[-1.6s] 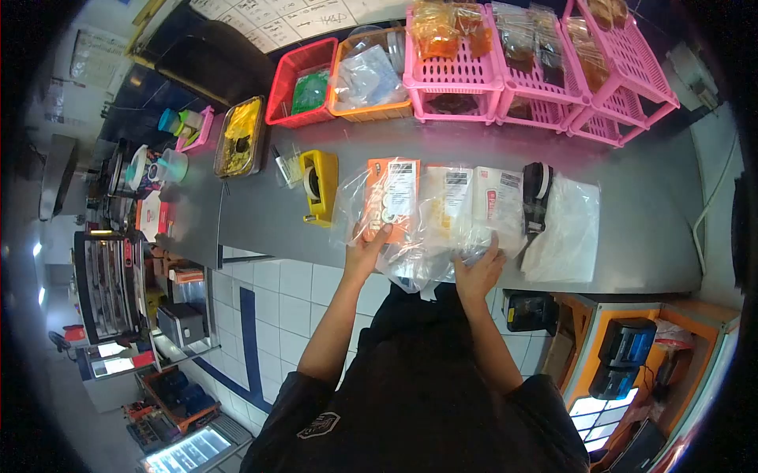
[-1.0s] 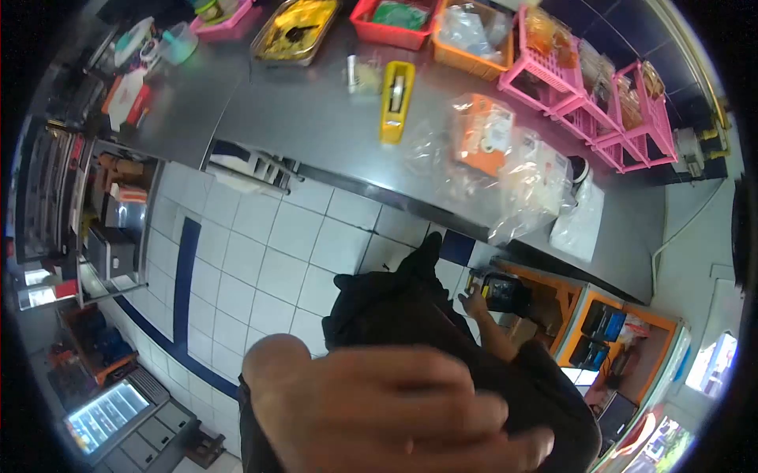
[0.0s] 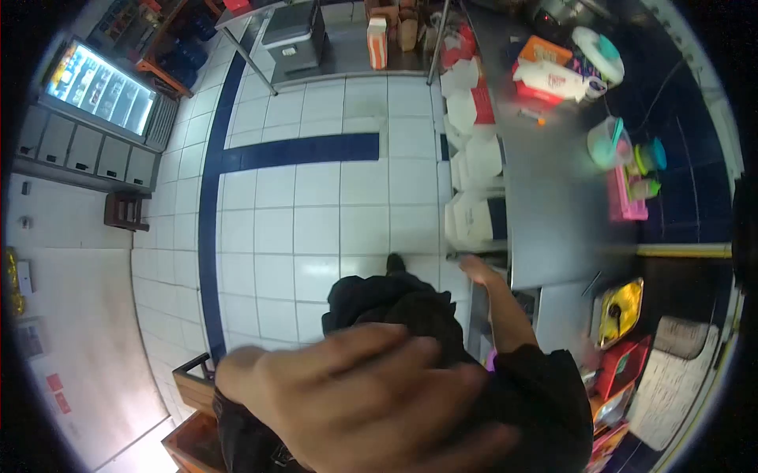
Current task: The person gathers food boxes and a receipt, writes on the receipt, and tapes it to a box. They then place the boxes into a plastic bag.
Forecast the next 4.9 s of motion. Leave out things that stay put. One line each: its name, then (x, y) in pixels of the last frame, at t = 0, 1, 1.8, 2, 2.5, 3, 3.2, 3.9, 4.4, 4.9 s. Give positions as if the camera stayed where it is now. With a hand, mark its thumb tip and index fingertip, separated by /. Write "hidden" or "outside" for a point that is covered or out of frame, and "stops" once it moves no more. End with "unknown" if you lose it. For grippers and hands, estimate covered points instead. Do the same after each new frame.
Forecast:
white food box with red logo: (545, 80) (543, 80) (559, 167) (566, 200) (565, 306) (565, 367) (573, 370) (566, 369) stops
orange and blue food box: (545, 52) (545, 52) (538, 61) (538, 87) (577, 221) (585, 286) stops
printed paper receipt: hidden hidden (492, 225) (492, 225) (492, 225) (584, 358) (588, 386) (588, 449) (590, 460) (589, 438)
left hand: (457, 397)/(448, 396) (410, 27)/(412, 27) (530, 81)/(536, 80) (537, 120)/(538, 117) (577, 258)/(572, 250) (580, 358)/(582, 353) (590, 359)/(591, 358) (578, 454)/(592, 443) (579, 467)/(597, 448) (581, 442)/(596, 423)
right hand: (456, 268)/(460, 264) (520, 80)/(532, 87) (565, 200)/(567, 203) (566, 234)/(568, 236) (552, 340)/(555, 340) (551, 388)/(554, 386) (556, 399)/(559, 393) outside outside outside

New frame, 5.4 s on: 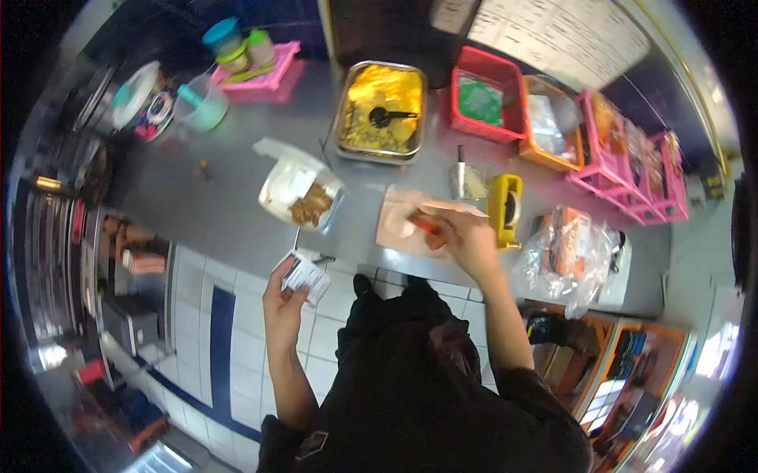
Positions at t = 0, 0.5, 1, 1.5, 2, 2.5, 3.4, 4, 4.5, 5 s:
orange and blue food box: (301, 190) (301, 190) (301, 190) (301, 190) (301, 190) (301, 190) (301, 190) (292, 194) (246, 184) (246, 184)
printed paper receipt: (303, 277) (322, 266) (328, 261) (312, 270) (324, 265) (460, 291) (483, 265) stops
thin dark pen: (326, 154) (326, 154) (326, 154) (326, 154) (326, 154) (326, 154) (326, 154) (326, 154) (319, 164) (403, 271)
clear packet of green sauce: hidden hidden hidden (523, 83) (389, 236) (381, 235) stops
left hand: (305, 286)/(293, 257) (323, 270)/(314, 243) (332, 263)/(320, 243) (314, 270)/(301, 252) (322, 263)/(321, 243) (463, 290)/(471, 280) (400, 152)/(394, 147) (293, 214)/(282, 215) (240, 218)/(239, 219) (402, 263)/(403, 259)
right hand: (444, 224)/(440, 213) (406, 220)/(402, 213) (505, 95)/(507, 80) (517, 91)/(518, 80) (402, 245)/(405, 225) (497, 240)/(521, 233) (496, 282)/(504, 277) (314, 181)/(316, 166) (321, 172)/(324, 166) (410, 285)/(420, 279)

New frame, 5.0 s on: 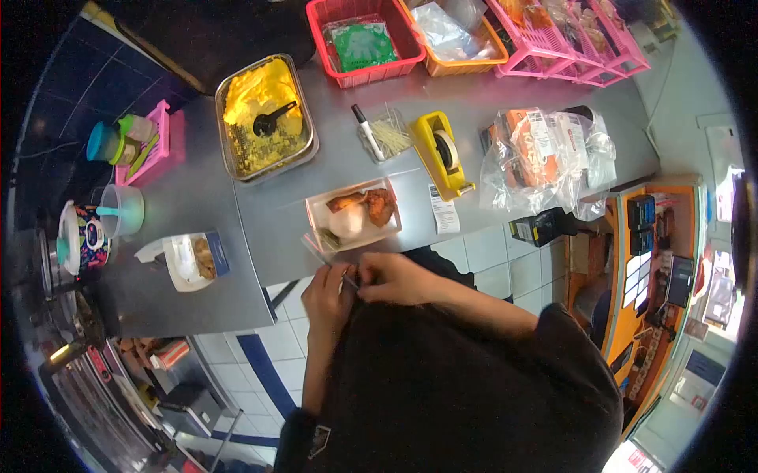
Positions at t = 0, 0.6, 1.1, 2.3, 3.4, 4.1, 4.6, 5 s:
thin dark pen: (348, 280) (442, 250) (448, 246) (439, 156) hidden hidden hidden hidden
left hand: (347, 269)/(345, 265) (448, 237)/(442, 237) (452, 230)/(446, 232) (460, 166)/(452, 196) (316, 248)/(306, 243) (311, 232)/(286, 210) (304, 230)/(301, 226) (299, 228)/(310, 234)
right hand: (363, 290)/(370, 278) (461, 227)/(460, 215) (461, 230)/(460, 208) (461, 233)/(462, 202) (394, 230)/(379, 204) (379, 231)/(378, 197) (399, 222)/(381, 197) (380, 207)/(377, 187)

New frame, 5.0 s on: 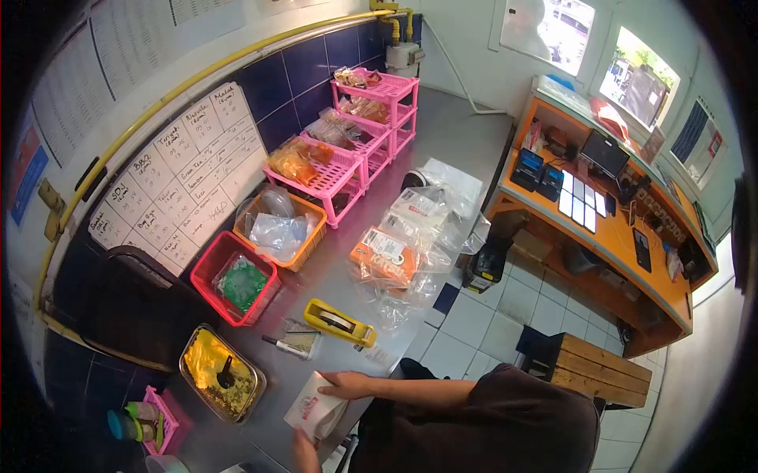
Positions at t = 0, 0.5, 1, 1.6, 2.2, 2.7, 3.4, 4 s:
white food box with red logo: (316, 406) (320, 414) (323, 413) (330, 411) (349, 406) (333, 402) (323, 413) (308, 401)
left hand: (298, 431)/(310, 430) (299, 424)/(275, 413) (328, 434)/(301, 403) (351, 337)/(349, 338) (371, 338)/(370, 340) (348, 385)/(357, 390) (341, 422)/(341, 427) (326, 381)/(330, 379)
right hand: (324, 388)/(316, 376) (324, 399)/(299, 387) (348, 413)/(309, 408) (350, 422)/(326, 415) (358, 410)/(336, 402) (347, 411)/(327, 399) (352, 415)/(321, 404) (379, 352)/(387, 336)

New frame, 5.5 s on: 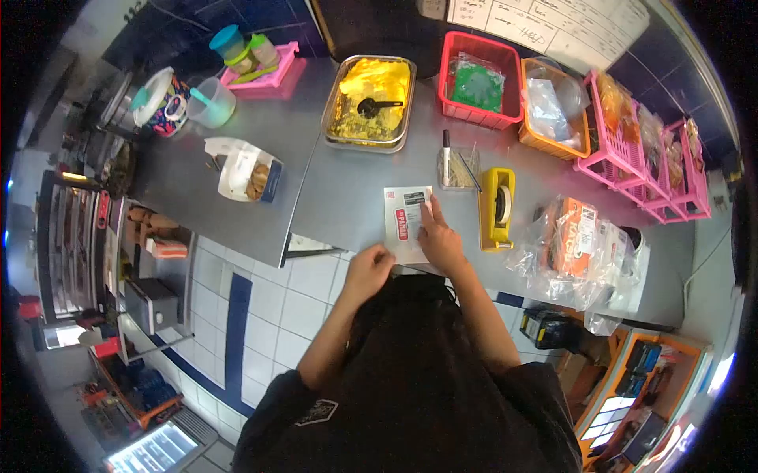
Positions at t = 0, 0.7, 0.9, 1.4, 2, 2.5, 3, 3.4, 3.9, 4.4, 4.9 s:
white food box with red logo: (407, 223) (408, 225) (410, 223) (411, 223) (411, 223) (415, 223) (417, 187) (436, 179) stops
orange and blue food box: (248, 171) (248, 171) (248, 171) (248, 171) (248, 171) (248, 171) (241, 166) (295, 184) (305, 189) stops
printed paper receipt: (416, 215) (415, 215) (416, 216) (444, 172) stops
printed paper receipt: (243, 167) (243, 167) (243, 167) (243, 167) (243, 167) (243, 167) (243, 167) (294, 178) (311, 192) (344, 200) (373, 213)
left hand: (391, 252)/(389, 257) (405, 204)/(384, 204) (390, 219)/(367, 221) (503, 229)/(498, 229) (476, 246)/(468, 233) (375, 243)/(359, 244) (266, 182)/(261, 183) (304, 180)/(290, 178) (303, 191)/(311, 186) (319, 206)/(322, 169) (358, 209)/(371, 195)
right hand: (424, 229)/(424, 201) (421, 230)/(429, 198) (424, 232)/(432, 206) (432, 242)/(430, 229) (439, 245)/(433, 232) (411, 259)/(415, 230) (389, 224)/(385, 198) (360, 220)/(364, 195) (321, 200)/(318, 200) (346, 188)/(346, 183) (376, 216)/(390, 194)

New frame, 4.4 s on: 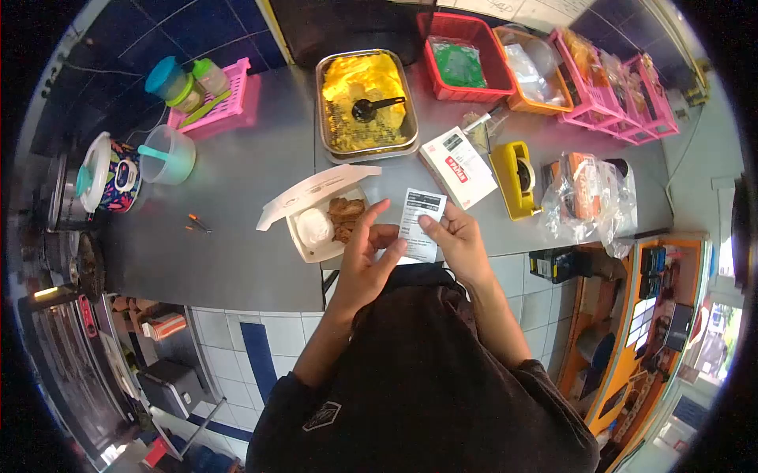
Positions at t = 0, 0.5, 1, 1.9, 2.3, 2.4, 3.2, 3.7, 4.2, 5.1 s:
printed paper receipt: (422, 225) (453, 228) (481, 211) (501, 219) (417, 284) (409, 311) hidden hidden hidden (459, 418)
left hand: (405, 242)/(386, 198) (440, 229)/(446, 210) (491, 199)/(489, 182) (491, 222)/(489, 203) (382, 288)/(403, 269) (388, 285)/(398, 293) (371, 338)/(370, 333) (375, 363)/(371, 361) (393, 392)/(387, 394) (448, 391)/(441, 398)
right hand: (425, 212)/(415, 205) (462, 231)/(461, 203) (627, 137)/(621, 130) (618, 90)/(618, 85) (604, 68)/(596, 58) (548, 121)/(532, 113) (422, 288)/(431, 288) (418, 300)/(414, 289) (386, 339)/(376, 330) (436, 46)/(438, 47)

